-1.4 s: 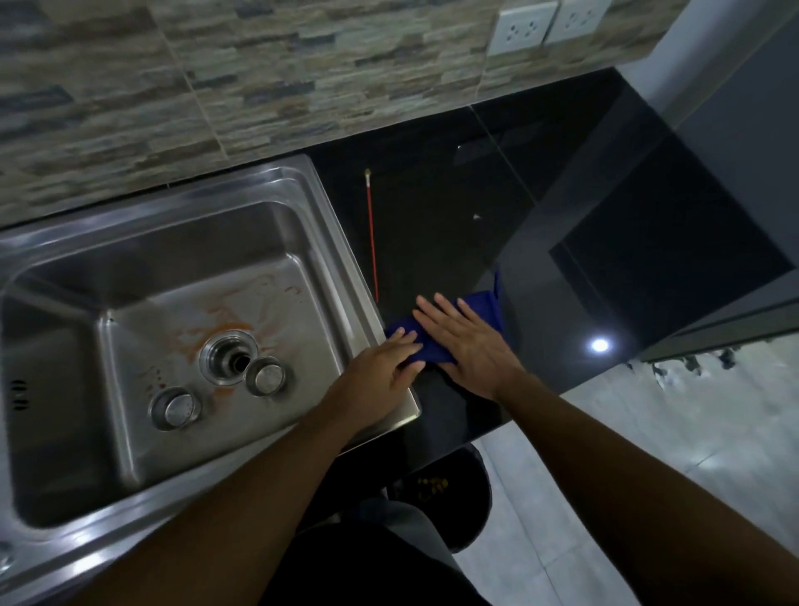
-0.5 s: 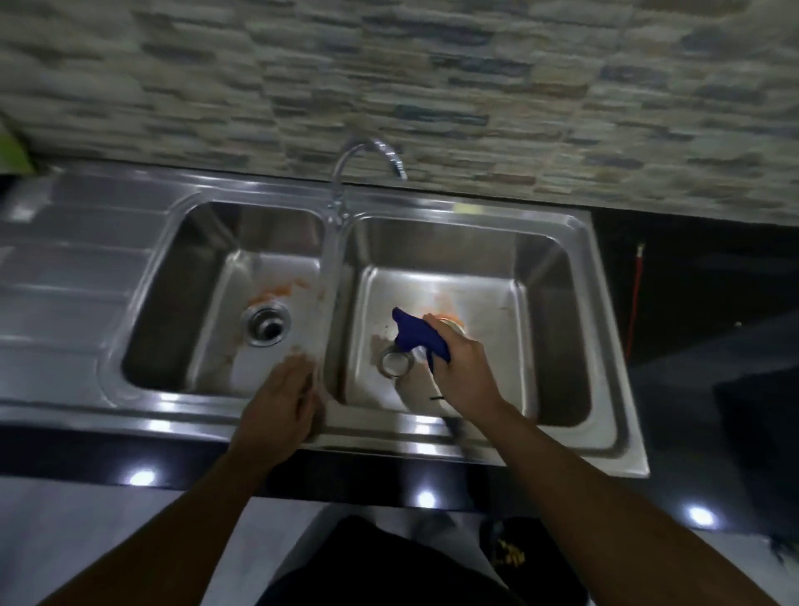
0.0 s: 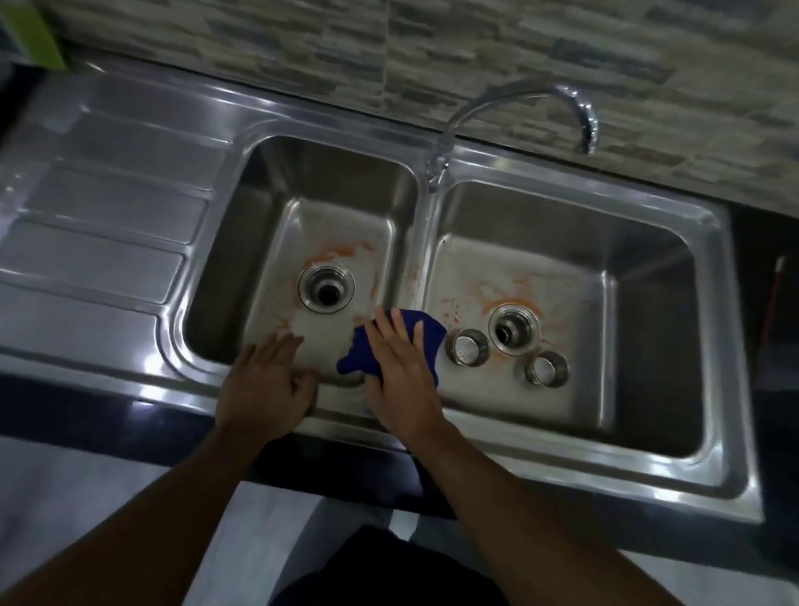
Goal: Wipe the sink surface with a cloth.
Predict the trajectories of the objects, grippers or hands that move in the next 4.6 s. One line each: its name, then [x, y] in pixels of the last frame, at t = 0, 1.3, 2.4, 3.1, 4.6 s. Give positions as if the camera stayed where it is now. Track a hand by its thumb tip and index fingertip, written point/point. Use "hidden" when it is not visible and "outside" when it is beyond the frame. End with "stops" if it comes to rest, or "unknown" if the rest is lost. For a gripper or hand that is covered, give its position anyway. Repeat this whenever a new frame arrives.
blue cloth: [392, 346] [412, 219] [416, 206] [341, 144] [179, 270]
left hand: [310, 373]/[299, 341] [307, 378]/[302, 375] [228, 246]/[213, 212] [223, 245]/[215, 211] [101, 329]/[92, 295]
right hand: [372, 369]/[372, 320] [408, 243]/[406, 212] [411, 228]/[403, 181] [315, 157]/[314, 113] [200, 295]/[170, 250]

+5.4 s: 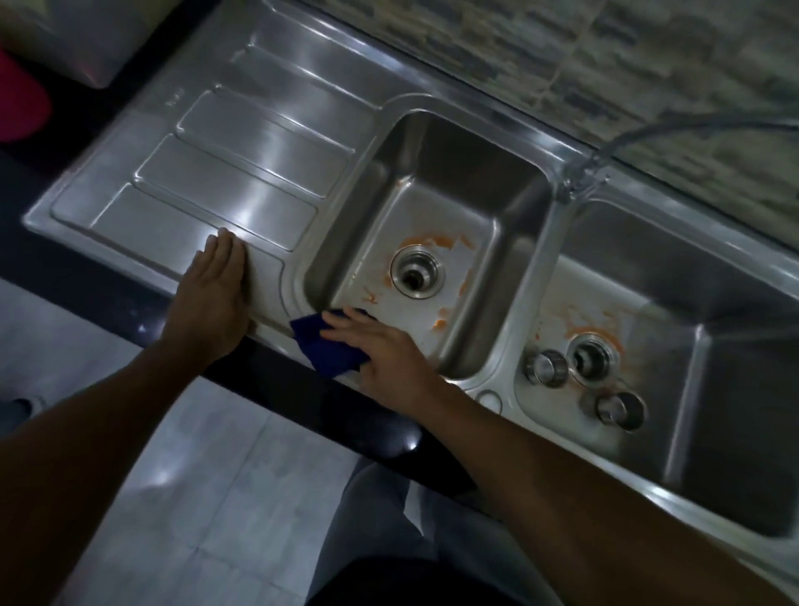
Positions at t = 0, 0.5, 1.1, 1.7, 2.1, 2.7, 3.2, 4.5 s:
blue cloth: [332, 342] [446, 381] [416, 351] [478, 248] [453, 234] [473, 236] [403, 206] [450, 308]
left hand: [247, 298]/[234, 239] [329, 329]/[316, 280] [354, 231]/[338, 181] [364, 159]/[352, 132] [362, 161]/[352, 131] [356, 162]/[351, 131] stops
right hand: [359, 361]/[330, 329] [457, 412]/[431, 386] [441, 370]/[412, 334] [487, 220]/[498, 221] [431, 237]/[464, 217] [446, 248]/[471, 224] [377, 228]/[395, 193] [423, 327]/[448, 297]

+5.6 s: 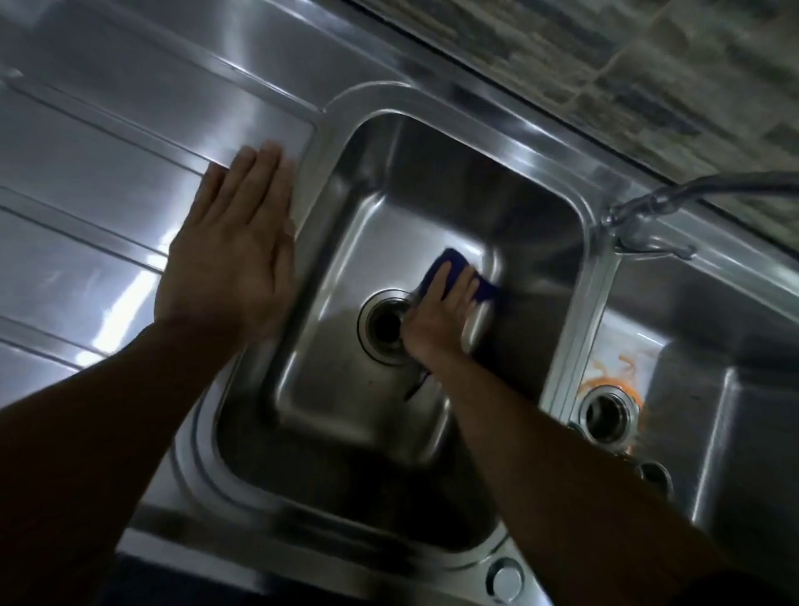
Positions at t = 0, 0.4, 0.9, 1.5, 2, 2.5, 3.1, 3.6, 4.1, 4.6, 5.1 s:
blue cloth: [452, 282] [344, 290] [452, 356] [441, 371] [454, 519] [553, 453] [551, 437] [628, 265] [654, 231] outside outside
left hand: [287, 222]/[282, 158] [285, 224]/[279, 158] [283, 221]/[279, 160] [287, 226]/[283, 165] [359, 419]/[363, 358] [437, 545]/[426, 495] [443, 536]/[431, 470] [521, 424]/[501, 363] [598, 381]/[581, 321] [587, 377]/[580, 323] [591, 387]/[581, 326]
right hand: [417, 309]/[452, 266] [336, 349]/[328, 283] [429, 387]/[446, 336] [425, 393]/[418, 358] [449, 509]/[433, 475] [517, 498]/[540, 438] [526, 480]/[541, 429] [616, 301]/[618, 263] [670, 286]/[660, 229] [798, 352]/outside [791, 360]/outside

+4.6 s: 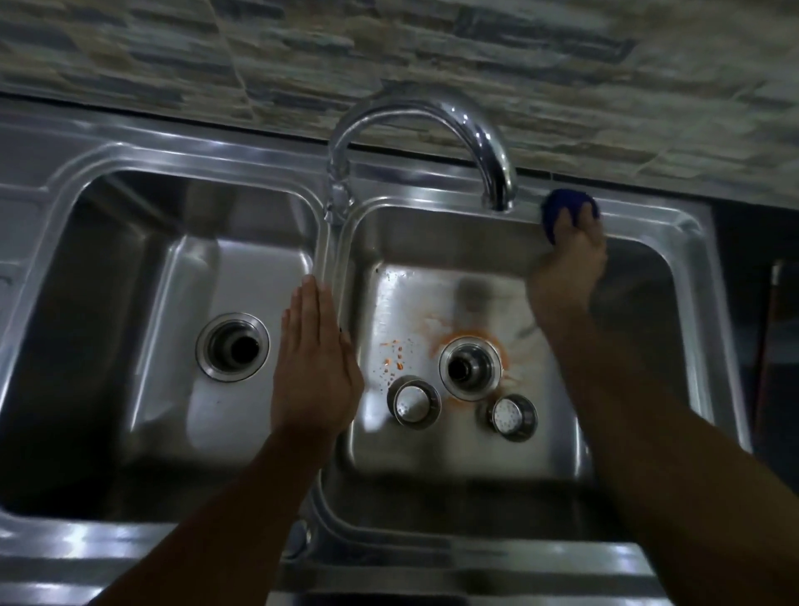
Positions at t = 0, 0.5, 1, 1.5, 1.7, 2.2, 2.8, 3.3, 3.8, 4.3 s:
blue cloth: [568, 214] [534, 212] [684, 347] [691, 465] [666, 492] [331, 487] [454, 463] [401, 303] [450, 309] [495, 308]
left hand: [340, 334]/[317, 289] [341, 341]/[319, 292] [356, 366]/[330, 315] [317, 495]/[296, 443] [301, 523]/[292, 458] [221, 561]/[222, 505] [283, 463]/[270, 409] [349, 325]/[346, 278] stops
right hand: [551, 252]/[568, 210] [550, 261]/[540, 207] [685, 413]/[690, 351] [701, 533]/[678, 472] [678, 551]/[657, 496] [339, 537]/[334, 470] [470, 488]/[461, 450] [409, 323]/[408, 292] [427, 323]/[431, 289] [467, 311]/[493, 284]

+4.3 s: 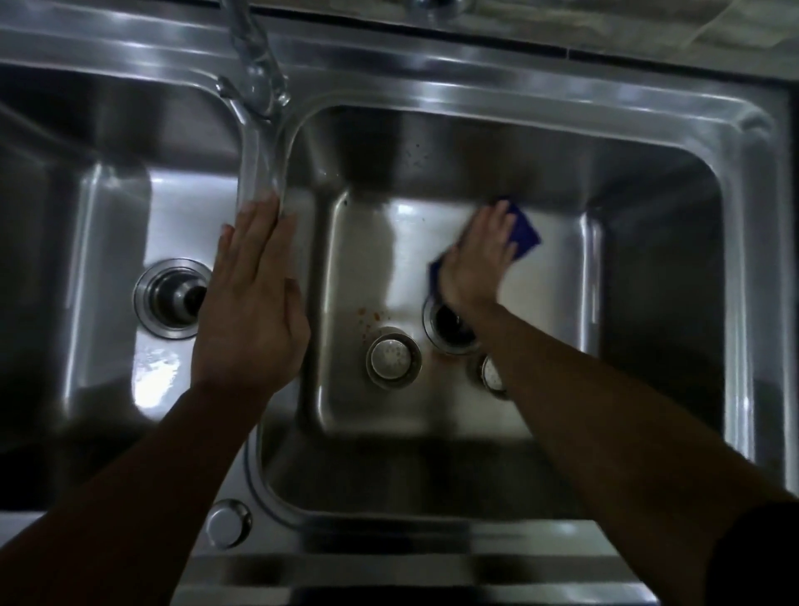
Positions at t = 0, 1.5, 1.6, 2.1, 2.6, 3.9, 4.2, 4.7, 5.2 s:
blue cloth: [489, 245] [365, 226] [375, 236] [575, 279] [573, 268] [548, 414] [574, 432] [578, 432] [613, 382]
metal drain strainer cup: [496, 374] [496, 374] [496, 374] [496, 374] [505, 378] [436, 418] [438, 426] [506, 373] [549, 365]
left hand: [284, 273]/[282, 214] [291, 279]/[290, 219] [296, 279]/[291, 219] [447, 384]/[463, 338] [500, 408]/[509, 346] [452, 469]/[427, 379] [467, 481]/[435, 387] [564, 414]/[501, 349] [588, 375]/[574, 356]
right hand: [455, 250]/[488, 216] [358, 283]/[337, 219] [374, 286]/[349, 223] [557, 316]/[549, 252] [546, 318]/[562, 244] [554, 431]/[505, 428] [568, 447]/[530, 415] [556, 469]/[589, 373] [603, 430]/[639, 341]

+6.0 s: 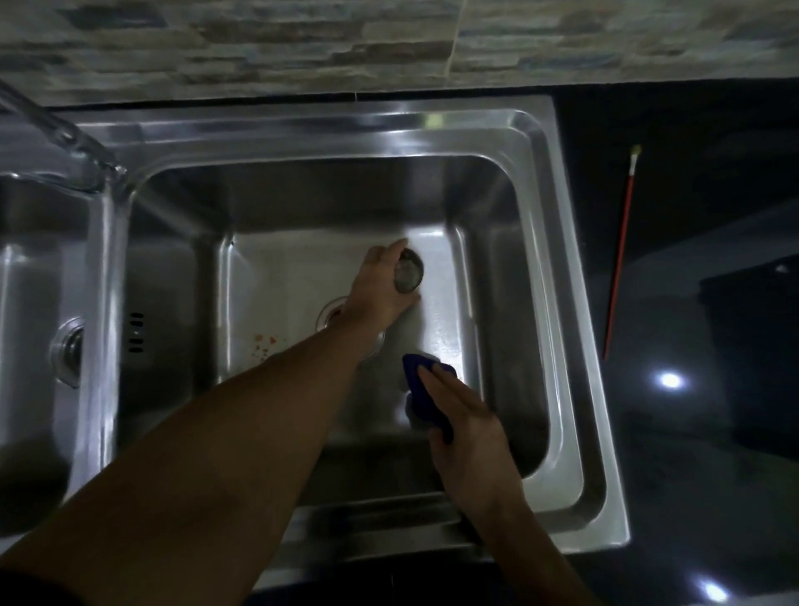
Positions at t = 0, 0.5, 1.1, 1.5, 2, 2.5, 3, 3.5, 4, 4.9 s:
blue cloth: [427, 387] [427, 386] [425, 391] [383, 400] [267, 402] [256, 420] [351, 426] [342, 425] [348, 416] [244, 325]
metal drain strainer cup: [279, 374] [279, 374] [292, 372] [281, 389] [229, 375] [237, 338] [258, 276] [280, 264] [273, 267] [273, 267]
left hand: [418, 296]/[401, 241] [386, 283]/[365, 265] [317, 391]/[295, 351] [274, 367]/[277, 356] [208, 345]/[243, 365] [220, 310]/[242, 325] [277, 295]/[251, 252] [298, 286]/[278, 236] [179, 358]/[195, 316] [147, 382]/[139, 335]
right hand: [433, 424]/[425, 365] [434, 418]/[428, 363] [439, 425]/[430, 367] [393, 429]/[378, 366] [274, 428]/[266, 342] [276, 444]/[256, 362] [372, 479]/[339, 414] [358, 465]/[331, 408] [371, 442]/[335, 388] [216, 360]/[231, 315]

